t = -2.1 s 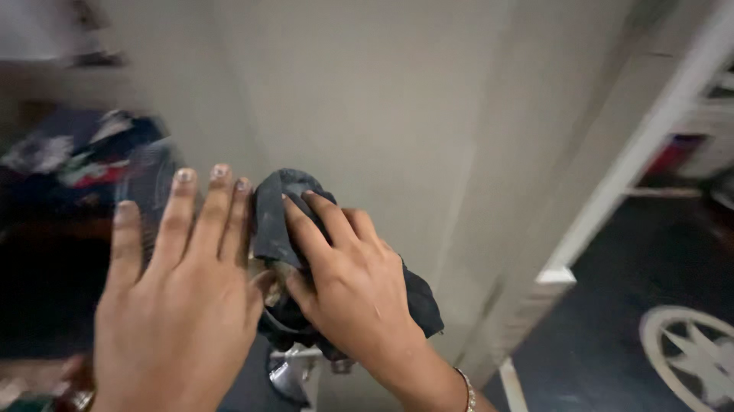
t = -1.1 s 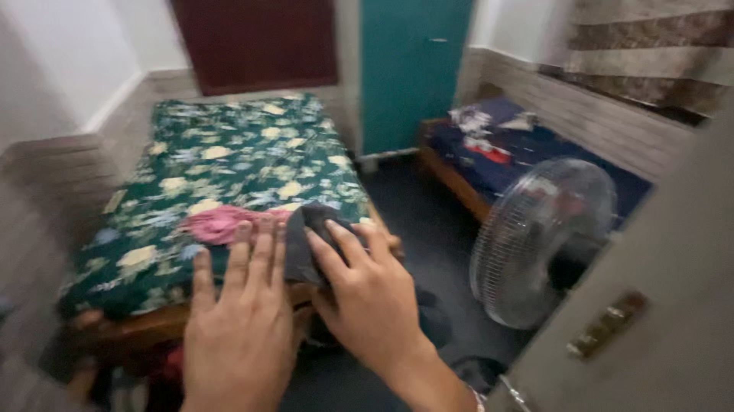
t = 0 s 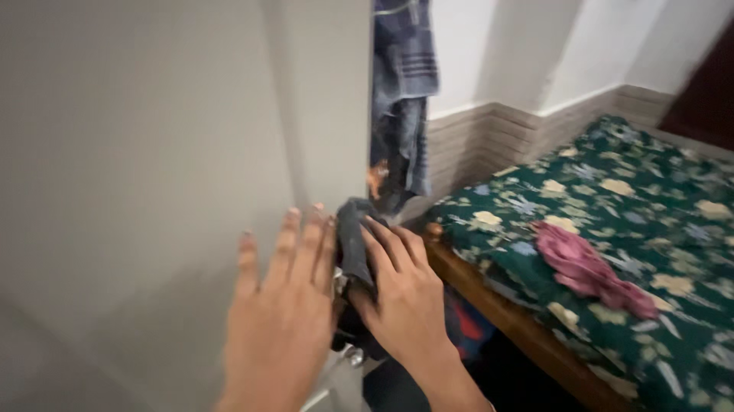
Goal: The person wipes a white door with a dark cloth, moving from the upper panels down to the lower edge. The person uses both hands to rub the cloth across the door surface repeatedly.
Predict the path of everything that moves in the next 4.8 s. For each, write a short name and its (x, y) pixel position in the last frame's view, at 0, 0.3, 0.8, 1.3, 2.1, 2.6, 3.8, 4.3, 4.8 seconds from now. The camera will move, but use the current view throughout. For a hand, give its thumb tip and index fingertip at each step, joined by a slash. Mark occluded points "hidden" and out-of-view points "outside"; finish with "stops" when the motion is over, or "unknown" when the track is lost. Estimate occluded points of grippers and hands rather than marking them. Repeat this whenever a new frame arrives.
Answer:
dark grey cloth: (365, 275) (164, 237) outside outside outside (29, 45) hidden hidden hidden
left hand: (332, 292)/(325, 219) (35, 273)/(12, 168) outside outside outside unknown
right hand: (355, 285)/(359, 227) (153, 248)/(107, 162) outside unknown

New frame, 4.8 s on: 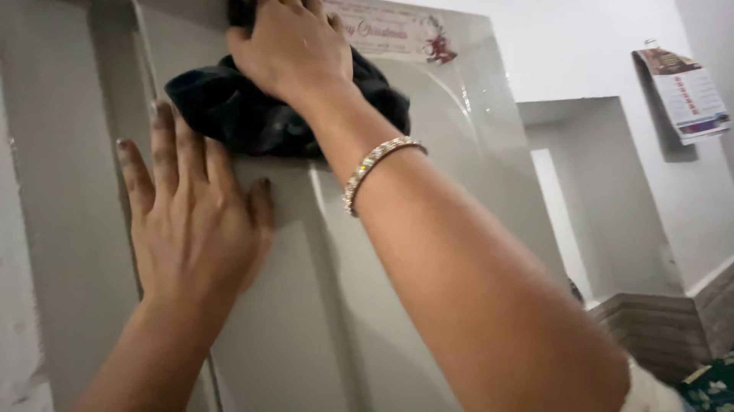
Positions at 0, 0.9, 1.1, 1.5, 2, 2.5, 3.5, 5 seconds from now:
dark grey cloth: (287, 92) (423, 135) (444, 125) (423, 76) (415, 142) (439, 244) (397, 285) (453, 357)
left hand: (260, 182)/(201, 117) (352, 168)/(319, 101) (390, 120)/(356, 56) (399, 99)/(368, 35) (381, 171)/(351, 126) (381, 233)/(367, 200) (319, 298)/(308, 282) (410, 344)/(397, 313)
right hand: (231, 37)/outside (411, 86)/(433, 52) (423, 93)/(434, 50) (409, 29)/outside (401, 113)/(418, 76) (419, 232)/(422, 196) (365, 298)/(356, 257) (434, 360)/(434, 320)

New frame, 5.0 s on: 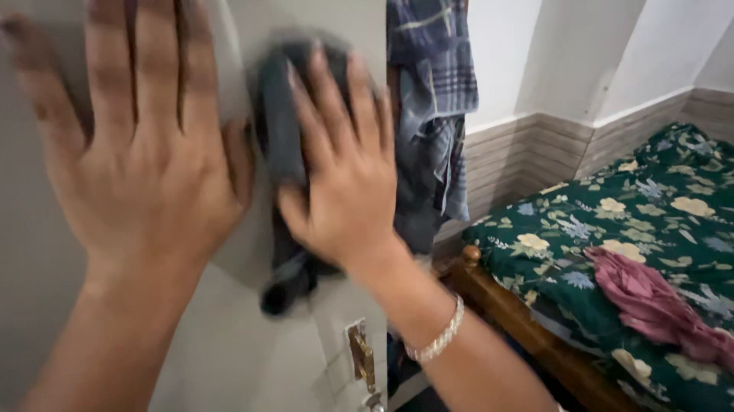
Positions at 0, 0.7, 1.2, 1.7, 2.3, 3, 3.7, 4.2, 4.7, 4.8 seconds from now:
dark grey cloth: (327, 172) (188, 231) (104, 44) (48, 65) outside outside hidden hidden hidden hidden
left hand: (211, 131)/(173, 36) outside outside unknown
right hand: (284, 171)/(296, 83) (91, 251)/(17, 140) outside outside unknown

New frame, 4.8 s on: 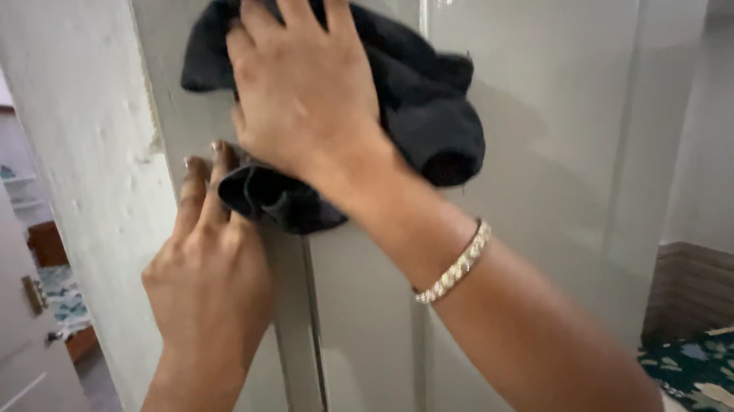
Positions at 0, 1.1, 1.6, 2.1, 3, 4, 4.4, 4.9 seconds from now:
dark grey cloth: (338, 114) (338, 196) (327, 216) (213, 37) (318, 223) (261, 381) (348, 355) (435, 358)
left hand: (232, 225)/(230, 171) (235, 231)/(243, 238) (196, 216)/(203, 150) (209, 167)/(178, 106) (221, 236)/(188, 177) (211, 309)/(192, 228) (248, 285)/(257, 231) (260, 326)/(287, 286)
right hand: (239, 94)/(241, 36) (258, 195)/(250, 132) (273, 175)/(255, 107) outside (275, 187)/(280, 150) (264, 322)/(253, 262) (296, 334)/(299, 275) (407, 334)/(419, 275)

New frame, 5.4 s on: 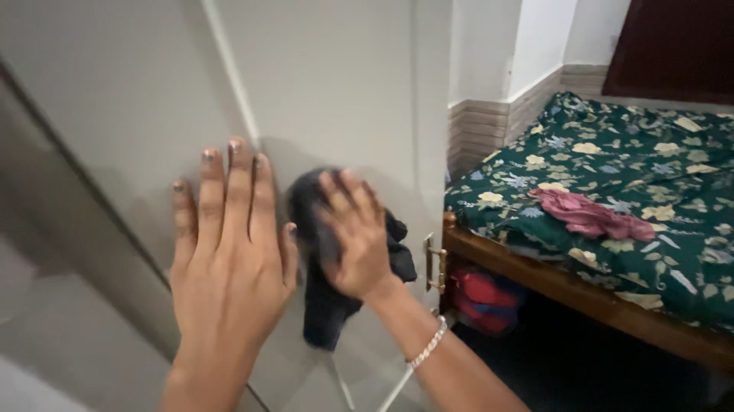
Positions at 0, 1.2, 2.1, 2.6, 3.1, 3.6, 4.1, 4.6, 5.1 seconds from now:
dark grey cloth: (338, 252) (357, 233) (419, 160) (384, 174) (421, 129) (455, 91) (376, 118) (350, 103) (396, 9)
left hand: (285, 224)/(259, 162) (318, 199)/(284, 154) (311, 139)/(281, 77) (315, 135)/(283, 83) (314, 137)/(285, 86) (317, 154)/(293, 104) (272, 97)/(260, 27) (302, 72)/outside (283, 85)/outside
right hand: (324, 233)/(321, 200) (328, 241)/(328, 189) (401, 149)/(427, 100) (359, 179)/(355, 130) (403, 107)/(415, 73) (436, 57)/(466, 21) (347, 115)/(338, 59) (309, 88)/(304, 12) outside

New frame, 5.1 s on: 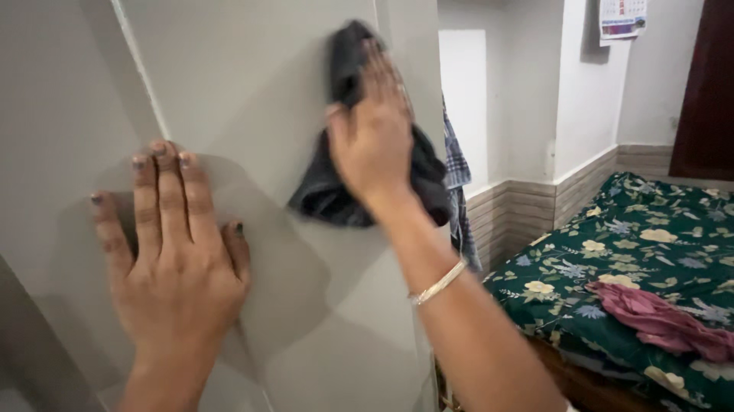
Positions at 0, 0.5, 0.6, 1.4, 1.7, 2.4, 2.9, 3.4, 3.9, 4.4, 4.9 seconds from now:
dark grey cloth: (361, 143) (382, 122) (358, 138) (429, 190) (431, 164) (450, 184) (439, 170) (458, 175) (446, 102) (461, 199) (428, 122)
left hand: (228, 222)/(179, 156) (225, 232)/(186, 168) (223, 227)/(185, 160) (385, 159)/(375, 91) (390, 157)/(378, 89) (394, 158)/(382, 93) (411, 110)/(398, 63) (422, 110)/(403, 68) (392, 136)/(399, 81) (430, 134)/(425, 95) (424, 122)/(424, 80)
right hand: (334, 106)/(363, 51) (352, 71)/(385, 29) (326, 98)/(359, 53) (406, 176)/(417, 125) (406, 145)/(419, 95) (422, 178)/(420, 146) (413, 178)/(404, 131) (432, 177)/(438, 128) (419, 81)/(451, 22) (450, 188)/(438, 174) (423, 82)/(411, 81)

